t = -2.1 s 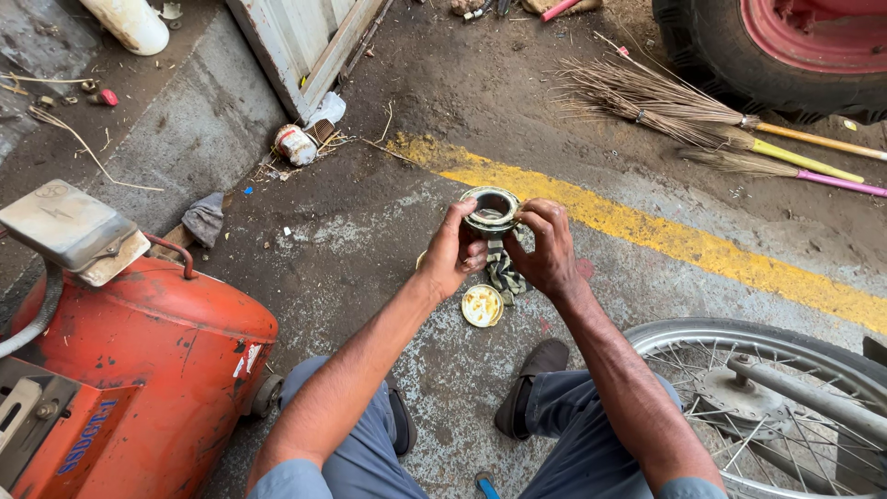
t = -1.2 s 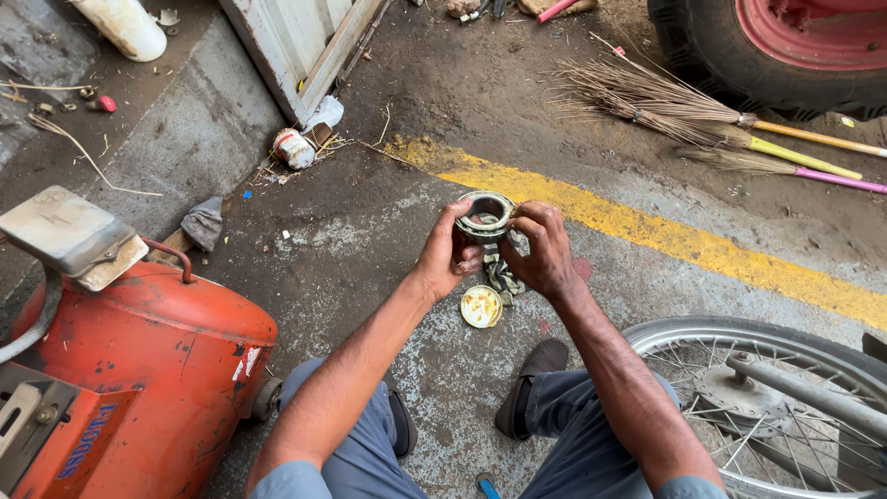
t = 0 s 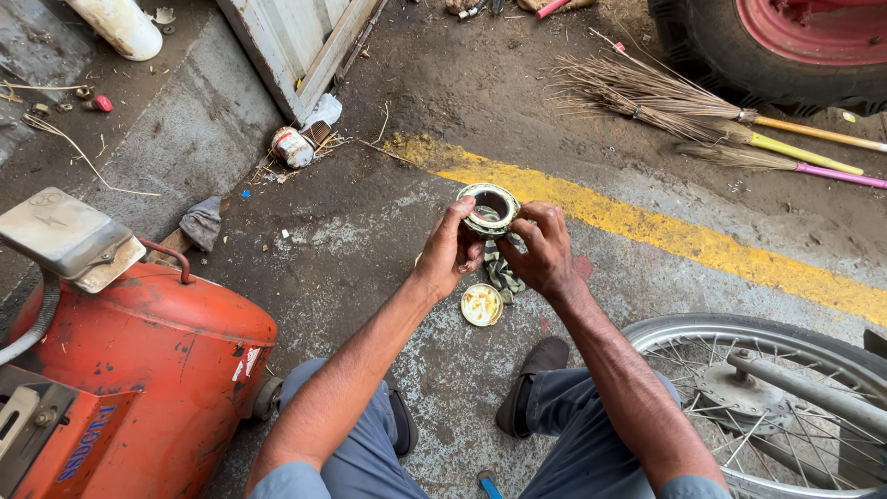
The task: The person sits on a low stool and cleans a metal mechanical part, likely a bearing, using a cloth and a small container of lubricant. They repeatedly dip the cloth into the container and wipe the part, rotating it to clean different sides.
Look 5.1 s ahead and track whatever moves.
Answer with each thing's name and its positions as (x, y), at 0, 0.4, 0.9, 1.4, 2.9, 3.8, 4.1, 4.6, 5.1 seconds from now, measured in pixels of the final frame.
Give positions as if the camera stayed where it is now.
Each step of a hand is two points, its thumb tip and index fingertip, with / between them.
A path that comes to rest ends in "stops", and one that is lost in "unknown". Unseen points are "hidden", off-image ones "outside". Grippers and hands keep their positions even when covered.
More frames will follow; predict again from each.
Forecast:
left hand: (467, 200)/(484, 223) (456, 194)/(483, 222) (467, 199)/(484, 222) (456, 196)/(485, 224) (466, 204)/(481, 227) (473, 209)/(485, 227) (473, 212)/(478, 221) (495, 227)/(483, 234) (489, 224)/(483, 234)
right hand: (500, 236)/(513, 226) (501, 243)/(511, 228) (499, 236)/(512, 223) (502, 242)/(516, 227) (497, 236)/(506, 223) (494, 236)/(504, 228) (485, 244)/(501, 225) (535, 206)/(531, 194) (538, 214)/(531, 198)

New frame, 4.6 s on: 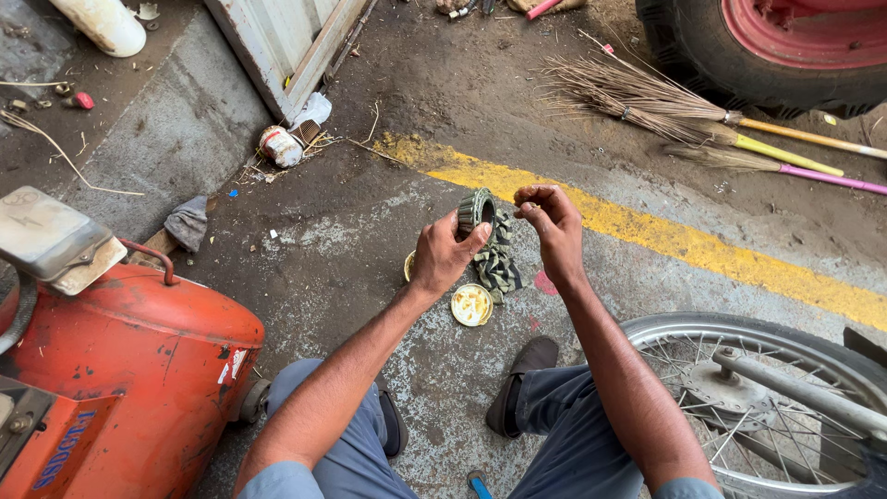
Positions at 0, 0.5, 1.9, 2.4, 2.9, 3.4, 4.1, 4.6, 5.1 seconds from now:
metal tapered roller bearing: (475, 213) (479, 213) (518, 157) (516, 186) (550, 179) (557, 195) (555, 195) (555, 197) (545, 215)
green and black striped cloth: (496, 259) (496, 259) (496, 259) (462, 191) (655, 192) (602, 222) (733, 228) (600, 211) (548, 288)
left hand: (487, 227)/(475, 234) (481, 224)/(475, 234) (456, 201)/(446, 200) (450, 219)/(447, 212) (461, 118)/(469, 129) (473, 162)/(477, 160) (395, 114)/(414, 115) (387, 149)/(411, 143) (423, 213)/(442, 210)
right hand: (527, 206)/(523, 194) (530, 214)/(523, 198) (538, 144)/(545, 143) (537, 175)/(543, 169) (573, 168)/(573, 169) (575, 180)/(577, 181) (568, 180)/(575, 181) (569, 182)/(574, 183) (556, 199)/(561, 199)

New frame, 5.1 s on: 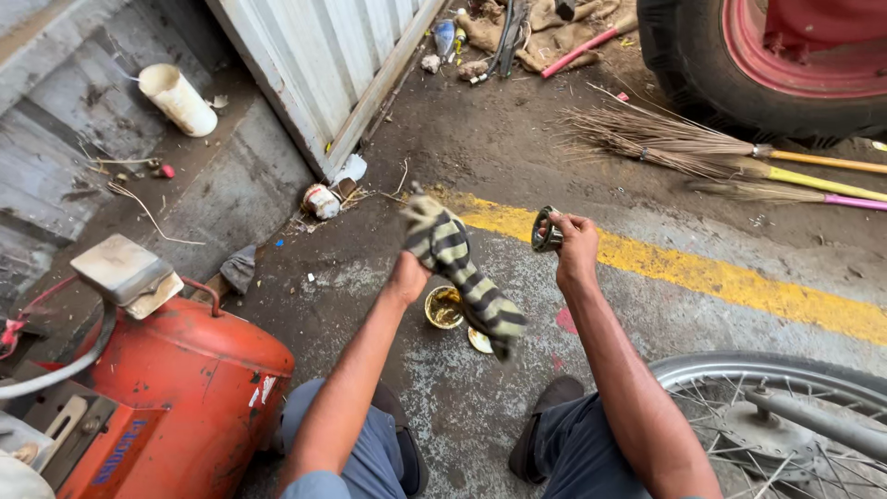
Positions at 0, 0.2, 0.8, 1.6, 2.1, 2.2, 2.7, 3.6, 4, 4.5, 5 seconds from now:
metal tapered roller bearing: (546, 230) (534, 230) (509, 241) (485, 256) (500, 242) (523, 225) (541, 217) (478, 225) (491, 237) (497, 241) (494, 249)
green and black striped cloth: (460, 270) (451, 223) (476, 234) (491, 275) (453, 257) (445, 245) (467, 260) (436, 254) (442, 256) stops
left hand: (425, 227)/(444, 225) (455, 239)/(464, 233) (450, 226)/(453, 228) (496, 273)/(503, 265) (478, 244)/(472, 236) (476, 237)/(461, 225) (472, 235)/(454, 222) (486, 242)/(474, 231) (487, 255)/(471, 243) (478, 251)/(462, 240) (473, 256)/(464, 250)
right hand: (555, 214)/(562, 215) (531, 217)/(549, 203) (497, 231)/(494, 227) (471, 262)/(470, 252) (493, 239)/(496, 221) (520, 212)/(529, 199) (549, 196)/(557, 192) (483, 235)/(490, 204) (492, 252)/(495, 208) (499, 260)/(492, 212) (494, 271)/(487, 221)

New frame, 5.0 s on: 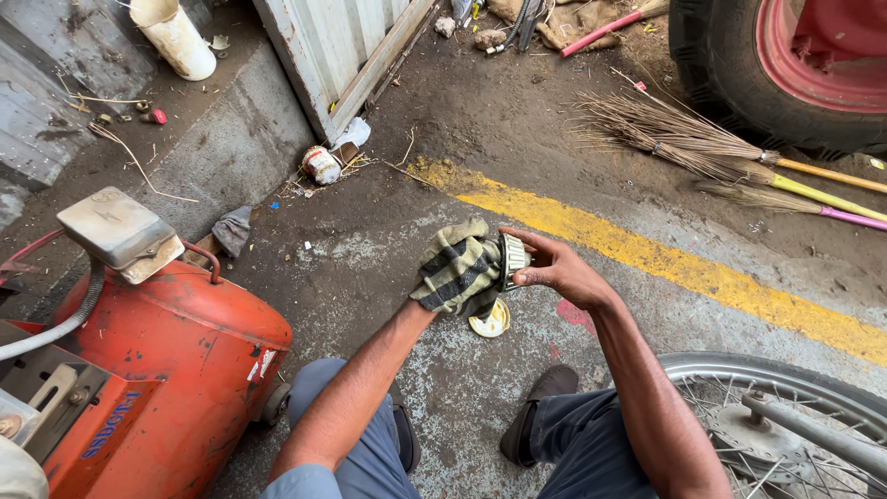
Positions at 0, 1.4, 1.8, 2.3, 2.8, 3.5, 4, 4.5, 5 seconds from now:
metal tapered roller bearing: (511, 259) (505, 256) (507, 258) (508, 263) (494, 246) (500, 253) (502, 252) (510, 257) (500, 250)
left hand: (489, 265)/(481, 258) (495, 253)/(486, 245) (500, 265)/(487, 254) (500, 276)/(491, 261) (493, 235)/(476, 237) (488, 244)/(473, 245) (490, 248)/(477, 249) (499, 262)/(488, 255) (496, 259)/(481, 249)
right hand: (513, 282)/(503, 229) (490, 294)/(501, 220) (492, 293)/(503, 227) (505, 273)/(501, 238) (492, 286)/(503, 218) (487, 287)/(499, 224) (495, 270)/(501, 223) (531, 229)/(506, 264) (489, 287)/(501, 221)

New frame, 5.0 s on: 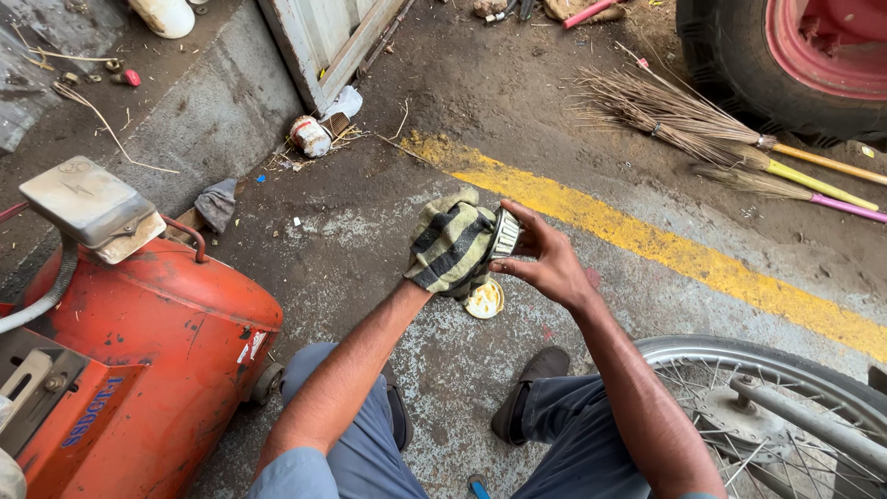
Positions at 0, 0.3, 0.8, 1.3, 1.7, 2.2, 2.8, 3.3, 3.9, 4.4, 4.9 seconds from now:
metal tapered roller bearing: (504, 234) (508, 245) (505, 237) (507, 245) (510, 238) (519, 256) (521, 268) (506, 232) (506, 244) (487, 219) (495, 238)
green and black striped cloth: (450, 245) (457, 248) (453, 244) (457, 247) (458, 245) (465, 253) (471, 261) (462, 249) (459, 252) (450, 246) (449, 250)
left hand: (501, 244)/(486, 233) (502, 243)/(490, 237) (501, 237)/(487, 231) (498, 237)/(489, 235) (499, 236)/(491, 233) (504, 256)/(500, 245) (508, 267)/(508, 255) (503, 217)/(489, 224) (496, 229)/(486, 236) (482, 208)/(477, 220) (485, 222)/(476, 227)
right hand: (492, 272)/(506, 204) (525, 233)/(504, 246) (492, 271)/(500, 203) (523, 230)/(499, 235) (527, 216)/(512, 222) (517, 280)/(502, 222) (531, 284)/(503, 235) (541, 232)/(514, 212) (534, 244)/(503, 202) (529, 243)/(509, 209) (484, 248)/(488, 204)

